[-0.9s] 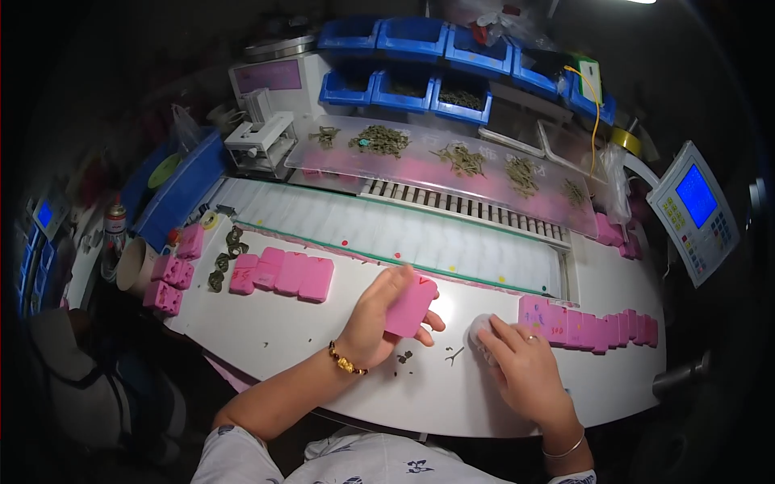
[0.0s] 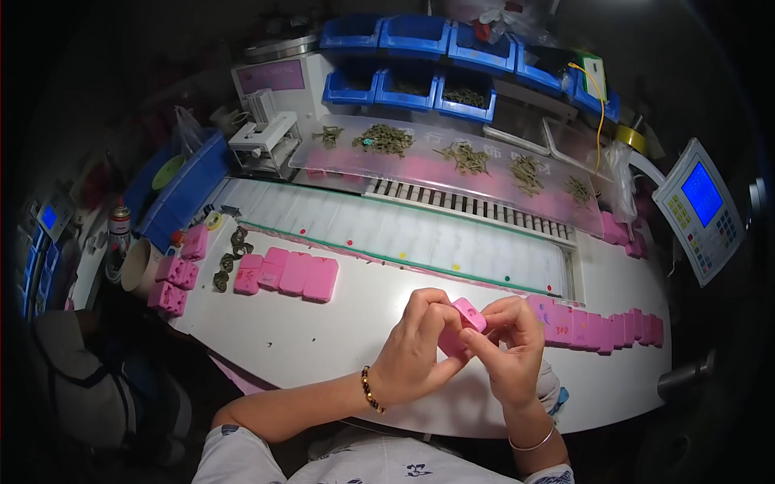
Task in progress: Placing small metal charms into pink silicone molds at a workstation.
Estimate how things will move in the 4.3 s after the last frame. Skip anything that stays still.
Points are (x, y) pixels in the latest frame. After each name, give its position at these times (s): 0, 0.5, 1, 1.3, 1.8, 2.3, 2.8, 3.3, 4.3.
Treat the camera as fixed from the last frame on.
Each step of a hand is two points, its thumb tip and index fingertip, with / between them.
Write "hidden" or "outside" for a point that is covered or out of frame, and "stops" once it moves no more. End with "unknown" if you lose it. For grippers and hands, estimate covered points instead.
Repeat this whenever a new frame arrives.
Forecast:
pink silicone mold: (460, 328) (383, 215) (353, 212) stops
pink silicone mold: (320, 278) (320, 278) (300, 290) (339, 346) (390, 365) (383, 357) (375, 352) (402, 367) (400, 380)
small dark green charm cluster: hidden hidden hidden hidden hidden (393, 352) (393, 325) (408, 355) (515, 111)
left hand: (468, 350)/(456, 319) (392, 228)/(376, 215) (318, 308)/(324, 265) (381, 356)/(381, 325) (411, 396)/(398, 362) (385, 345)/(388, 340) (369, 283)/(411, 315) (401, 301)/(424, 328) (414, 328)/(418, 356)
right hand: (463, 334)/(485, 320) (446, 366)/(457, 337) (429, 383)/(432, 356) (415, 383)/(407, 375) (425, 365)/(405, 373) (416, 373)/(396, 373) (398, 399)/(381, 400) (418, 356)/(431, 337) (541, 139)/(542, 136)

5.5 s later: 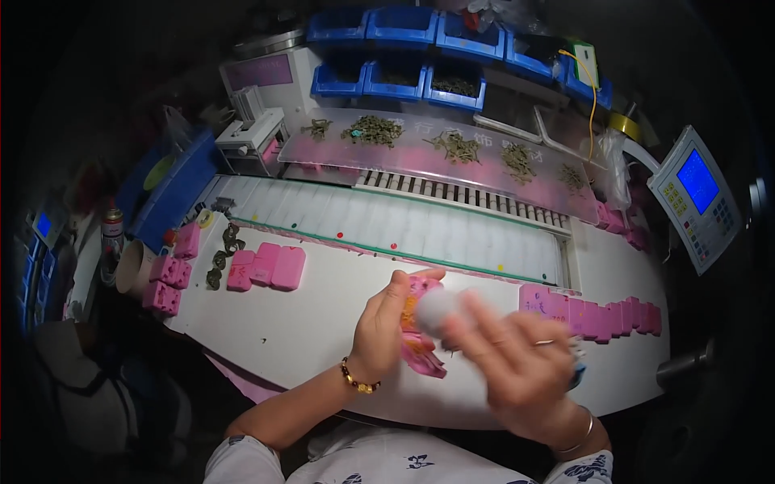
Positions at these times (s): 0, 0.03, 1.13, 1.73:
pink silicone mold: (419, 327) (422, 330) (398, 337) (439, 341)
rolled white cloth pouch: (466, 324) (467, 339) (489, 365) (531, 363)
left hand: (391, 273)/(431, 282) (393, 275)/(432, 278) (381, 283)/(399, 263) (418, 296)/(438, 316)
right hand: (479, 348)/(454, 311) (469, 354)/(443, 318) (474, 376)/(443, 347) (439, 348)/(448, 315)

